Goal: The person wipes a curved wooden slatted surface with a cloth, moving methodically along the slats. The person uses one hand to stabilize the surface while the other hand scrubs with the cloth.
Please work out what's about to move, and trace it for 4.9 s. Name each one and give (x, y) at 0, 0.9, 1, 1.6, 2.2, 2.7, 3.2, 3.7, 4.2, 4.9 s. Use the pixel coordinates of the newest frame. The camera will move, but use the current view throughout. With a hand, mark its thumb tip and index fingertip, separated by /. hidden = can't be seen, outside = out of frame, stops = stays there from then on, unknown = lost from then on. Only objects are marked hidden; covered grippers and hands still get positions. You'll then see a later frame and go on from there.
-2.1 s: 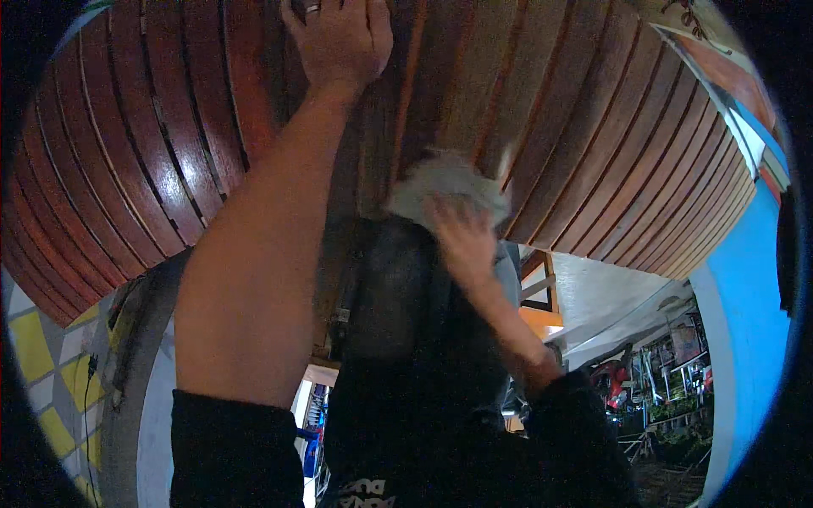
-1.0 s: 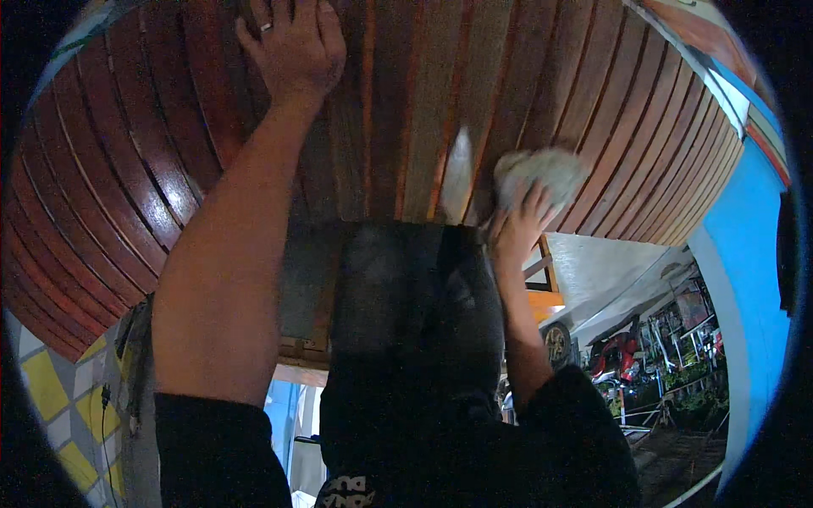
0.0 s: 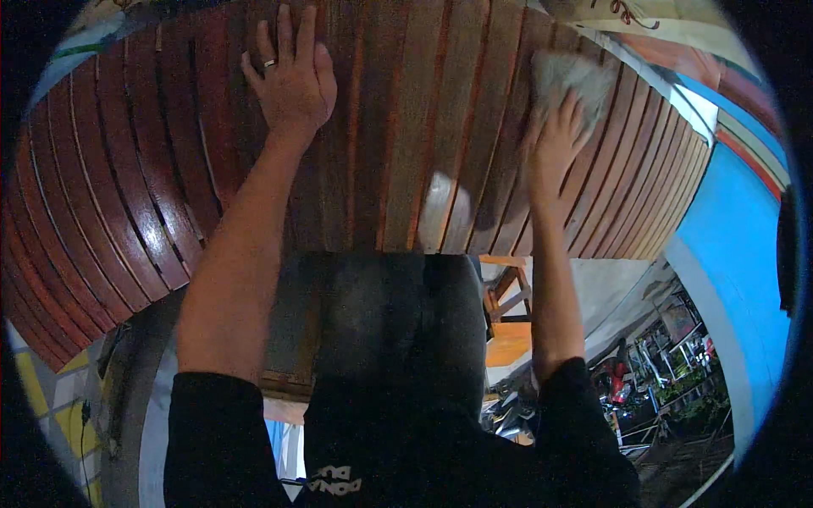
grey-green wiping cloth: (568, 89) (503, 106) (591, 84) (584, 39) (519, 84) (550, 125) (551, 138) (574, 164) (577, 187) (598, 155)
left hand: (324, 49)/(314, 10) (396, 53)/(347, 24) (392, 53)/(342, 25) (394, 48)/(349, 18) (389, 50)/(343, 21) (391, 42)/(344, 17) (393, 44)/(342, 19) (393, 44)/(347, 17) (395, 44)/(348, 16) (390, 51)/(343, 22)
right hand: (526, 113)/(540, 84) (491, 136)/(492, 100) (551, 108)/(564, 78) (544, 74)/(550, 42) (494, 127)/(492, 90) (503, 164)/(512, 129) (507, 180)/(518, 142) (529, 196)/(545, 163) (543, 218)/(559, 190) (553, 179)/(575, 157)

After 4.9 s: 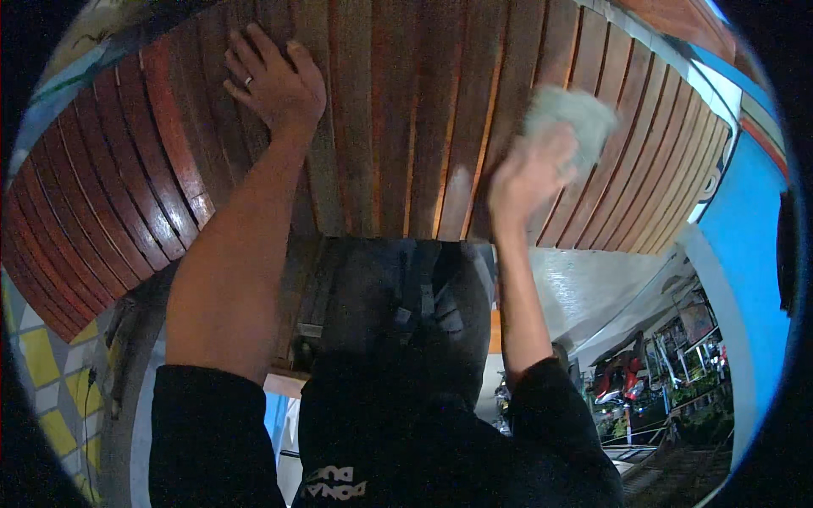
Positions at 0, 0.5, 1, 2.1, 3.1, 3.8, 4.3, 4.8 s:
grey-green wiping cloth: (569, 124) (596, 130) (578, 93) (571, 5) (634, 66) (551, 79) (542, 119) (581, 140)
left hand: (294, 44)/(249, 28) (292, 42)/(248, 27) (298, 42)/(252, 26) (397, 58)/(335, 42) (394, 58)/(331, 41) (387, 57)/(324, 42) (386, 53)/(321, 41) (384, 51)/(317, 40)
right hand: (513, 155)/(539, 128) (541, 143)/(574, 122) (528, 124)/(553, 88) (534, 35)/(533, 1) (591, 98)/(608, 67) (516, 116)/(524, 78) (514, 172)/(526, 139) (537, 173)/(559, 147)

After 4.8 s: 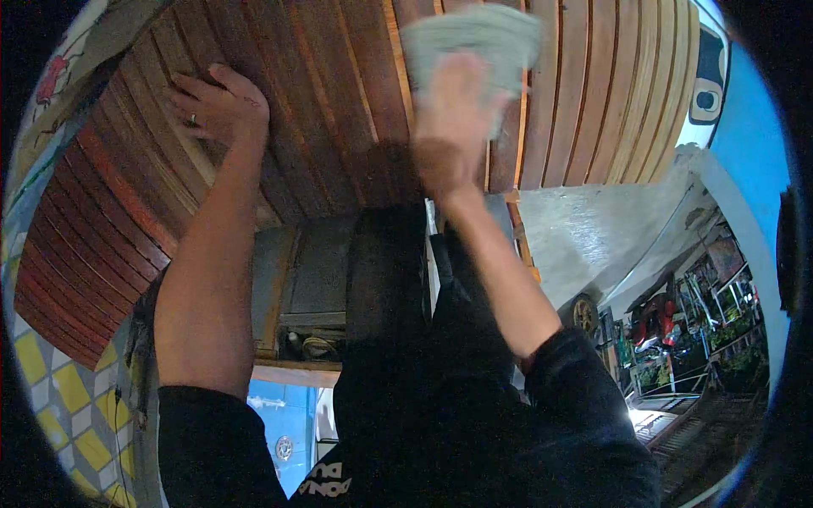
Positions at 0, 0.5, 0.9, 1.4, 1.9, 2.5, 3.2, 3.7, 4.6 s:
grey-green wiping cloth: (470, 53) (504, 83) (520, 139) (520, 150) (515, 140) (526, 108) outside outside (575, 11)
left hand: (217, 63)/(174, 79) (216, 64)/(172, 81) (209, 65)/(165, 82) (244, 35)/(192, 57) (310, 4)/(240, 18) (310, 12)/(241, 24) (320, 10)/(253, 21) stops
right hand: (426, 110)/(440, 71) (441, 122)/(466, 86) (481, 170)/(501, 141) (496, 186)/(515, 155) (496, 176)/(502, 147) (505, 146)/(516, 113) (472, 24)/outside outside (545, 44)/(554, 7)

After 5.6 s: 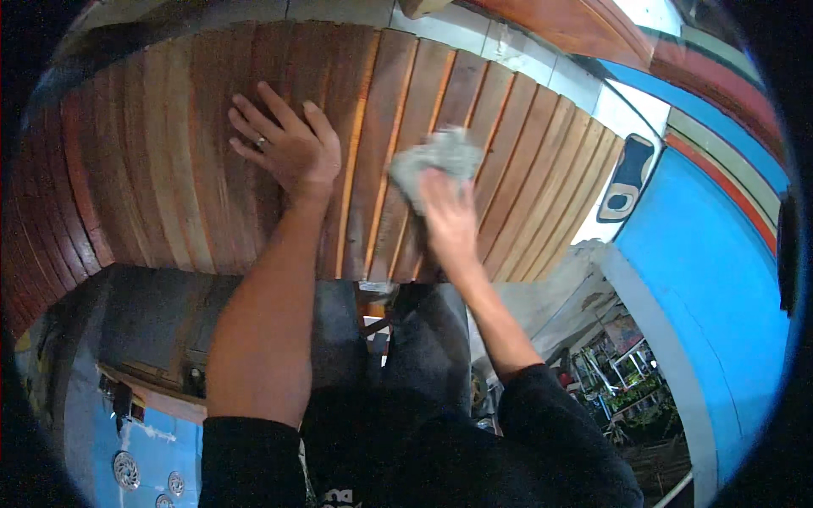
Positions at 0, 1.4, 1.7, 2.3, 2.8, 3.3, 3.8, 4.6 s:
grey-green wiping cloth: (434, 165) (465, 71) (456, 198) (495, 193) (445, 222) (435, 222) (450, 225) (454, 172)
right hand: (437, 199)/(431, 167) (442, 125)/(436, 83) (454, 234)/(444, 205) (468, 228)/(479, 198) (431, 257)/(430, 229) (423, 256)/(421, 230) (444, 260)/(445, 235) (440, 224)/(441, 194)

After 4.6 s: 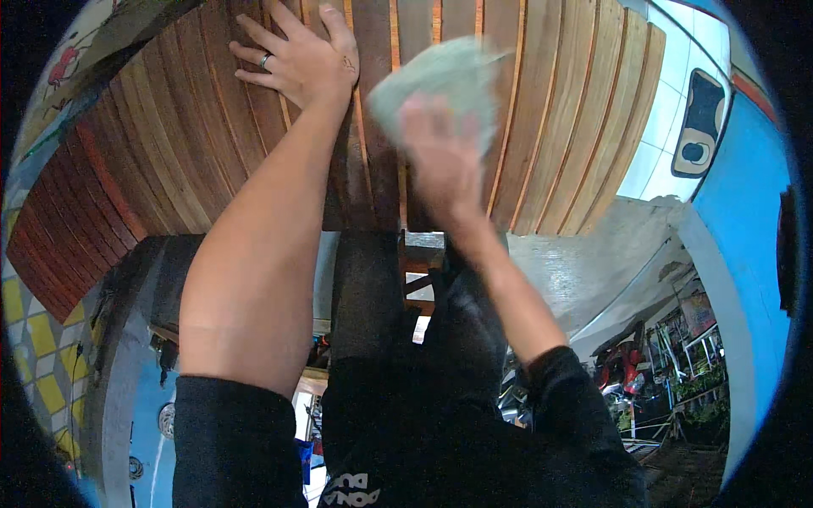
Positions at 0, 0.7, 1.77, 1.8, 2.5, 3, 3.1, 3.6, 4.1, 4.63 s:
grey-green wiping cloth: (436, 91) (440, 113) (405, 31) (426, 51) (524, 53) (532, 133) (541, 89) (597, 151) (590, 137) (602, 134)
left hand: (334, 5)/outside (333, 9)/outside (316, 21)/(266, 5) (314, 21)/(263, 5) (323, 14)/outside (318, 11)/outside (328, 8)/outside outside outside outside
right hand: (431, 158)/(420, 120) (445, 154)/(432, 114) (418, 68)/(393, 25) (435, 92)/(411, 48) (490, 104)/(490, 58) (486, 171)/(493, 134) (483, 139)/(492, 97) (538, 168)/(565, 141) (535, 165)/(546, 135) (550, 152)/(559, 125)

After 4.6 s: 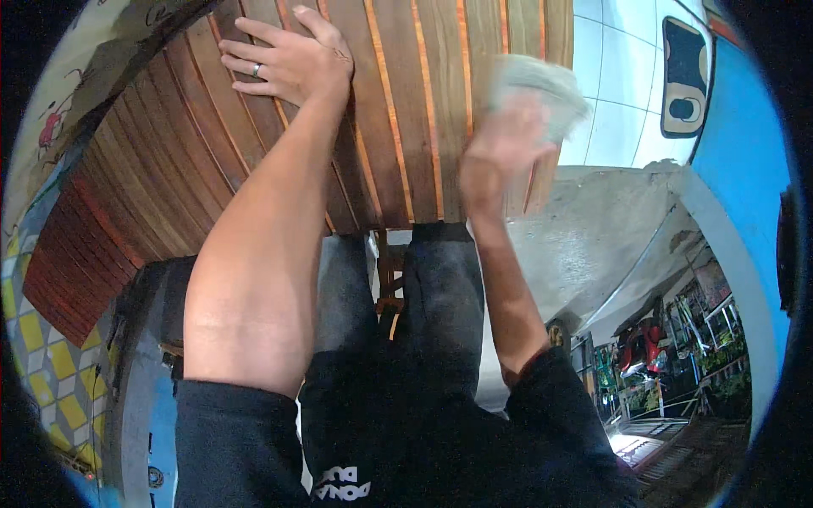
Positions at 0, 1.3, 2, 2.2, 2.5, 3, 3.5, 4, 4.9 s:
grey-green wiping cloth: (535, 99) (460, 118) outside (418, 36) outside (567, 6) (548, 25) (565, 55) (422, 24)
right hand: (474, 131)/(484, 100) (457, 162)/(445, 126) outside (424, 78)/(403, 39) (504, 4)/outside (543, 41)/(558, 6) (510, 56)/(529, 22) (528, 95)/(535, 53) (414, 83)/(412, 45)

